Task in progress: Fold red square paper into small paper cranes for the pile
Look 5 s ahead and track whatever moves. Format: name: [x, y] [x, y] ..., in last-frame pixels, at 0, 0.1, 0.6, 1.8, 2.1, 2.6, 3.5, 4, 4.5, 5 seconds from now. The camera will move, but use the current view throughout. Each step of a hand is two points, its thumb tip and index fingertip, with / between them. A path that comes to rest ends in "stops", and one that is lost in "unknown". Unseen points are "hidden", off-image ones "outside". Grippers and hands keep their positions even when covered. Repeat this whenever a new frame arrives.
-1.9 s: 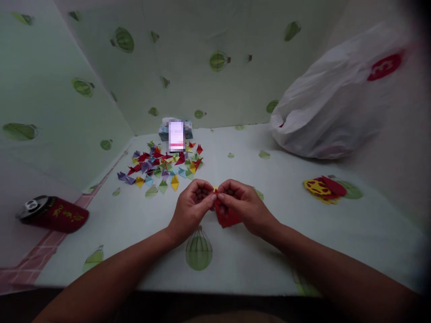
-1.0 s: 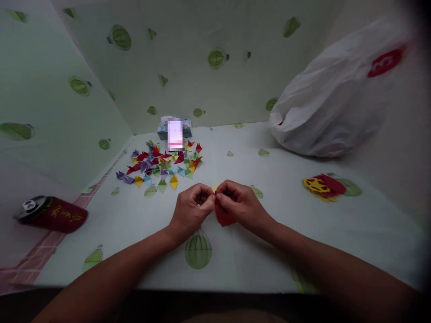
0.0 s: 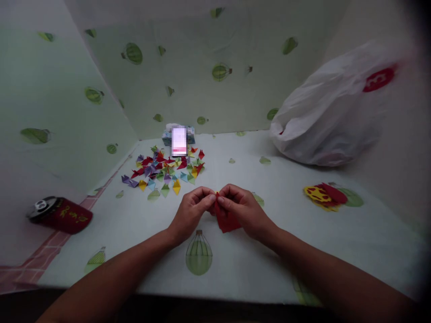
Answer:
right hand: [216, 198]/[221, 203] [215, 198]/[221, 203] [219, 195]/[223, 206] [220, 196]/[219, 197] [220, 196]/[217, 197] [218, 192]/[218, 199] [218, 195]/[218, 194] stops

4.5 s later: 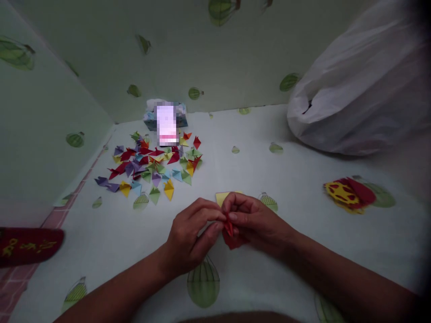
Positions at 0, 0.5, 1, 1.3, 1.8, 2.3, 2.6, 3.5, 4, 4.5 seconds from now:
small red paper crane: [228, 224] [230, 223] [229, 222] [229, 220] [229, 221] [228, 221] [228, 220] [226, 220] [219, 216] [219, 218]
left hand: [219, 223]/[229, 220] [228, 225]/[228, 226] [228, 225]/[226, 227] [227, 224]/[226, 227] [225, 223]/[227, 228] [226, 218]/[221, 211] [227, 220]/[224, 210] [224, 214]/[220, 213] [220, 213]/[217, 209] [219, 215]/[217, 210]
right hand: [227, 216]/[229, 213] [227, 213]/[229, 211] [226, 212]/[229, 212] [226, 211]/[230, 211] [227, 212]/[230, 212] [226, 212]/[231, 212] [228, 213]/[230, 211] [225, 213]/[224, 214] [221, 214]/[220, 214] [223, 217]/[219, 220]

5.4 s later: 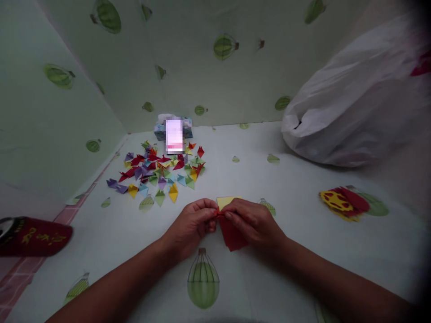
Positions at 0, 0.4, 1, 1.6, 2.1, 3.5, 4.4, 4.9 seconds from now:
small red paper crane: [219, 214] [221, 208] [222, 211] [219, 211] [218, 210] [224, 214] [212, 202] [202, 205]
left hand: [222, 211]/[218, 210] [220, 204]/[218, 208] [228, 217]/[221, 206] [222, 212]/[218, 212] [220, 210]/[218, 209] [226, 217]/[221, 217] [213, 204]/[213, 204] [202, 205]/[204, 205]
right hand: [225, 213]/[220, 220] [229, 210]/[224, 216] [229, 214]/[224, 219] [229, 215]/[224, 215] [229, 216]/[226, 220] [229, 212]/[230, 219] [229, 208]/[229, 207] [229, 207]/[228, 210]

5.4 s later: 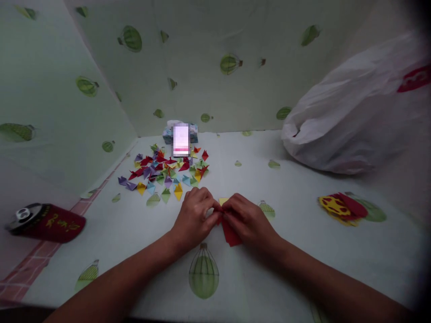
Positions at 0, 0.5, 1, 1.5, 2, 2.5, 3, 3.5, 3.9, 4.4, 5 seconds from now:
small red paper crane: [220, 209] [224, 201] [224, 202] [223, 207] [225, 206] [215, 206] [202, 192] [199, 194] [198, 195] [195, 193] [193, 193]
left hand: [218, 210]/[219, 212] [217, 206]/[221, 206] [217, 205]/[222, 205] [218, 203]/[222, 207] [224, 207]/[221, 212] [213, 201]/[213, 208] [201, 189]/[200, 198] [182, 174]/[184, 178] [179, 173]/[182, 173] [192, 192]/[195, 189] [192, 193]/[193, 191]
right hand: [228, 212]/[224, 216] [233, 206]/[229, 209] [234, 206]/[231, 211] [232, 207]/[228, 215] [231, 207]/[229, 216] [224, 205]/[221, 212] [207, 191]/[202, 195] [203, 192]/[199, 194] [202, 192]/[197, 195] [198, 191]/[195, 194] [197, 191]/[195, 194]

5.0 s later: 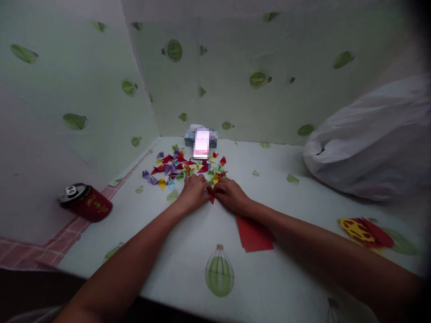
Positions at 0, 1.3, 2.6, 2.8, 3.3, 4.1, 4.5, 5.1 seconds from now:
small red paper crane: [211, 195] [211, 195] [211, 195] [211, 195] [211, 194] [209, 194] [212, 186] [215, 183]
left hand: [210, 194]/[211, 192] [207, 187]/[208, 192] [203, 186]/[209, 188] [204, 187]/[209, 190] [207, 189]/[209, 190] [201, 175]/[203, 175] [206, 183]/[207, 185] [209, 181]/[212, 182]
right hand: [215, 193]/[214, 196] [217, 193]/[215, 196] [216, 192]/[213, 195] [216, 193]/[214, 195] [216, 192]/[214, 195] [215, 192]/[211, 195] [217, 185]/[214, 188] [221, 183]/[218, 187]

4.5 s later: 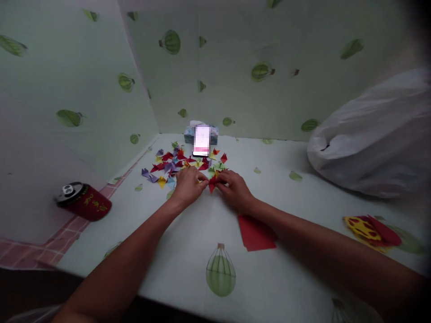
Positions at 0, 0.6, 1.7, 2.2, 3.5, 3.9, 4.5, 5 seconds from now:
small red paper crane: [212, 184] [215, 181] [218, 185] [219, 187] [221, 187] stops
left hand: [206, 181]/[208, 183] [210, 179]/[212, 180] [216, 181]/[216, 185] [218, 181]/[221, 180] [217, 179]/[222, 180] [217, 180]/[219, 181] [217, 179]/[217, 181] [219, 180]/[220, 178]
right hand: [217, 183]/[215, 186] [221, 180]/[219, 185] [223, 183]/[222, 189] [225, 186]/[221, 189] [228, 184]/[227, 189] stops

